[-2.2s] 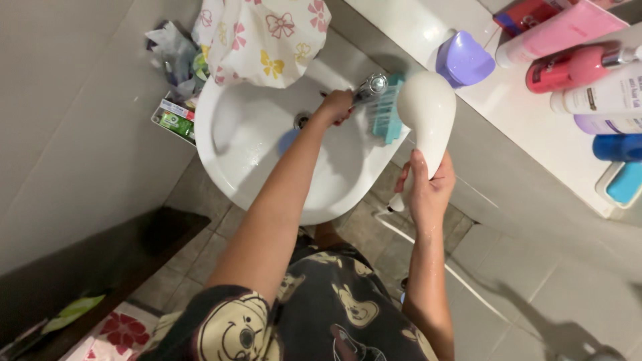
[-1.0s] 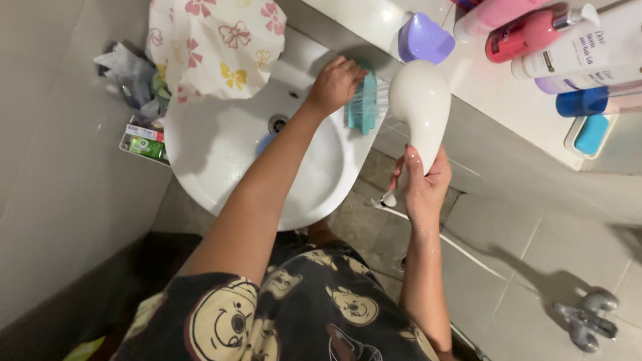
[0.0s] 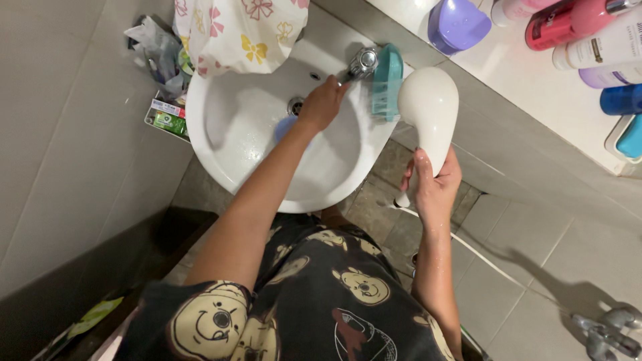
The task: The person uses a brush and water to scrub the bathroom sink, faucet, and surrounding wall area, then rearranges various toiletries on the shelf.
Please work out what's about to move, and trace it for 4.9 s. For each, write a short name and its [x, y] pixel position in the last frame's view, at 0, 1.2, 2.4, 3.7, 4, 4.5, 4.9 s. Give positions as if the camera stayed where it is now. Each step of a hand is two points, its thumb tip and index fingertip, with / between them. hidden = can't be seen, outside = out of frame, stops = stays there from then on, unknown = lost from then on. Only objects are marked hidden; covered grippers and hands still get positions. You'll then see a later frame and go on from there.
white handheld shower head: [431, 113] [423, 133] [441, 141] [437, 143] [468, 174] [471, 206] [445, 193]
round blue drain stopper: [285, 127] [285, 127] [285, 127] [285, 127] [295, 137] [300, 112] [304, 110]
left hand: [345, 85]/[336, 84] [371, 70]/[376, 49] [377, 57]/[373, 53] [333, 86]/[328, 61] [297, 161]/[283, 134] [306, 132]/[292, 109] [309, 132]/[302, 100]
right hand: [420, 151]/[421, 149] [414, 170]/[414, 167] [428, 179]/[429, 174] [426, 179]/[426, 175] [451, 200]/[448, 199] [456, 225]/[454, 225] [433, 215]/[430, 217]

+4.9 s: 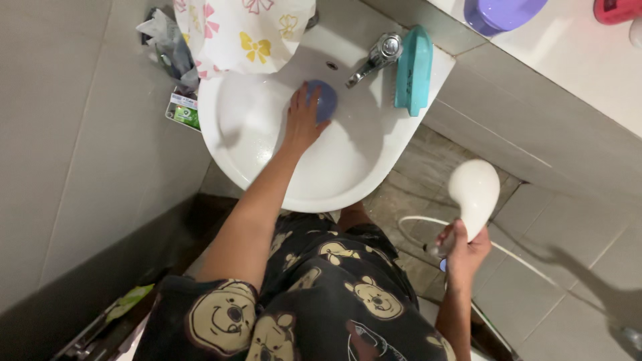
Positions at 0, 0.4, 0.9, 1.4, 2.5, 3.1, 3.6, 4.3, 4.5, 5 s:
white handheld shower head: [475, 196] [482, 191] [517, 207] [443, 174] [532, 234] [549, 212] [545, 204] [631, 223] outside [578, 142]
purple plastic soap holder: [505, 12] [505, 12] [505, 12] [505, 12] [505, 12] outside outside [343, 28] [366, 29] [366, 29]
left hand: [326, 123]/[317, 88] [321, 115]/[312, 85] [305, 111]/[296, 87] [318, 110]/[320, 95] [313, 126]/[323, 99] [522, 47]/outside [458, 17]/outside [352, 60]/[340, 15] [368, 50]/[370, 25] [537, 193]/[526, 162]
right hand: [460, 220]/[457, 222] [464, 216]/[464, 214] [493, 227]/[493, 226] [428, 205]/[431, 199] [506, 250]/[503, 250] [521, 233]/[517, 230] [520, 224]/[515, 224] [586, 241]/[580, 238] [600, 243]/[599, 231] [543, 188]/[549, 171]

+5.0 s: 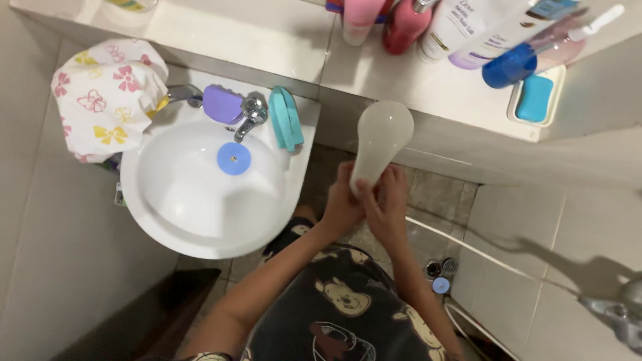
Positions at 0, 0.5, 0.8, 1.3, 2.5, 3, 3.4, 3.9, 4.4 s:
white handheld shower head: [380, 140] [395, 132] [404, 146] [360, 148] [430, 141] [434, 131] [399, 125] [420, 122] [435, 123]
teal scrub brush: [286, 118] [286, 118] [286, 118] [286, 118] [496, 80] [484, 85] [418, 84] [393, 70] [404, 65]
clear pump bottle with blue liquid: [530, 55] [522, 67] [500, 86] [278, 12] [277, 7] stops
left hand: [375, 188]/[358, 166] [376, 165]/[372, 150] [384, 173]/[380, 151] [363, 178]/[349, 170] [420, 171]/[411, 159] [422, 160]/[415, 145] [392, 158]/[382, 149] [403, 155]/[395, 141] [415, 158]/[408, 145]
right hand: [364, 182]/[371, 168] [510, 62]/[575, 44] [480, 88]/[531, 61] [274, 39]/outside [485, 85]/[515, 79] [472, 93]/[496, 89] [433, 109]/[445, 92] [420, 87]/[440, 86] [390, 78]/[410, 62]

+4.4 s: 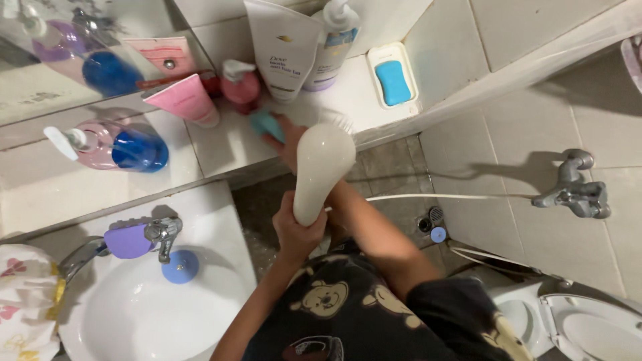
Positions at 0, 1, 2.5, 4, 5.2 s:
white handheld shower head: [321, 165] [317, 157] [326, 163] [278, 179] [313, 198]
teal scrub brush: [268, 125] [229, 148] stops
white Dove pump bottle and tube: [316, 48] [316, 48] [316, 48] [316, 48] [342, 102]
white soap dish with blue soap: [392, 78] [379, 75] [386, 72] [393, 83] [393, 83]
left hand: [321, 204]/[309, 197] [321, 197]/[310, 191] [333, 199]/[319, 193] [296, 213]/[282, 214] [334, 230]/[317, 227]
right hand: [265, 138]/[275, 113] [357, 92]/[401, 71] [365, 85]/[400, 56] [315, 84]/[369, 43] [333, 138]/[373, 77]

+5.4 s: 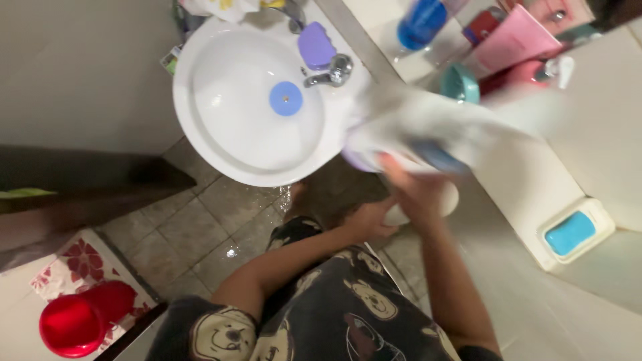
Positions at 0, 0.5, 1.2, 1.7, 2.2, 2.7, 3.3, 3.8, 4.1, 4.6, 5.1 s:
white handheld shower head: [441, 201] [415, 198] [419, 210] [425, 201] [412, 179] [438, 203] [465, 218] [467, 218] [470, 215] [475, 217] [413, 173]
round blue drain stopper: [286, 98] [286, 98] [286, 98] [286, 98] [286, 98] [286, 98] [293, 98] [249, 71] [226, 64] [225, 65] [254, 84]
white Dove pump bottle and tube: [421, 135] [256, 131] [317, 133] [380, 78] [370, 86] stops
left hand: [397, 227]/[396, 205] [383, 225]/[390, 200] [382, 230]/[391, 204] [382, 229]/[392, 203] [384, 214]/[384, 187] [350, 176]/[348, 174] [296, 109]/[282, 75] [247, 77]/[243, 70] [224, 67]/[218, 61] [222, 66]/[218, 62] [250, 81]/[246, 78]
right hand: [384, 156]/[401, 143] [253, 152]/[251, 125] [304, 137]/[330, 114] [357, 87]/[399, 69] [387, 169]/[428, 170] [433, 235]/[415, 231] [450, 252]/[431, 245] [450, 254]/[434, 248] [454, 253]/[437, 243] [459, 256]/[437, 247] [412, 208]/[394, 211]

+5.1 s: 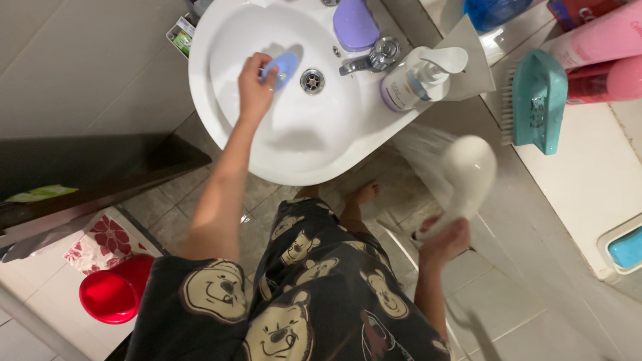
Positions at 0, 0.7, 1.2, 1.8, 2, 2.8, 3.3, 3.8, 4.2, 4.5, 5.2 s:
white handheld shower head: [466, 180] [494, 216] [521, 251] [525, 242] [532, 240] [527, 234] [517, 225] [517, 230] [531, 231] [540, 217] [570, 199]
round blue drain stopper: [280, 70] [307, 73] [312, 79] [314, 78] [314, 78] [319, 78] [316, 83] [313, 78] [315, 79] [319, 84] [319, 84]
left hand: [275, 67]/[270, 63] [297, 66]/[295, 63] [313, 95]/[318, 74] [306, 101]/[325, 79] [314, 97]/[328, 76] [311, 96]/[312, 56] [312, 86]/[315, 62] [313, 89]/[314, 84] [310, 100]/[318, 78] [382, 178]/[386, 172] [511, 239]/[516, 219]
right hand: [466, 222]/[439, 219] [491, 255]/[468, 250] [511, 288]/[481, 275] [513, 280]/[478, 270] [518, 279]/[484, 268] [519, 276]/[486, 265] [510, 267]/[478, 258] [506, 271]/[475, 261] [516, 272]/[483, 259] [509, 254]/[491, 237] [597, 154]/outside

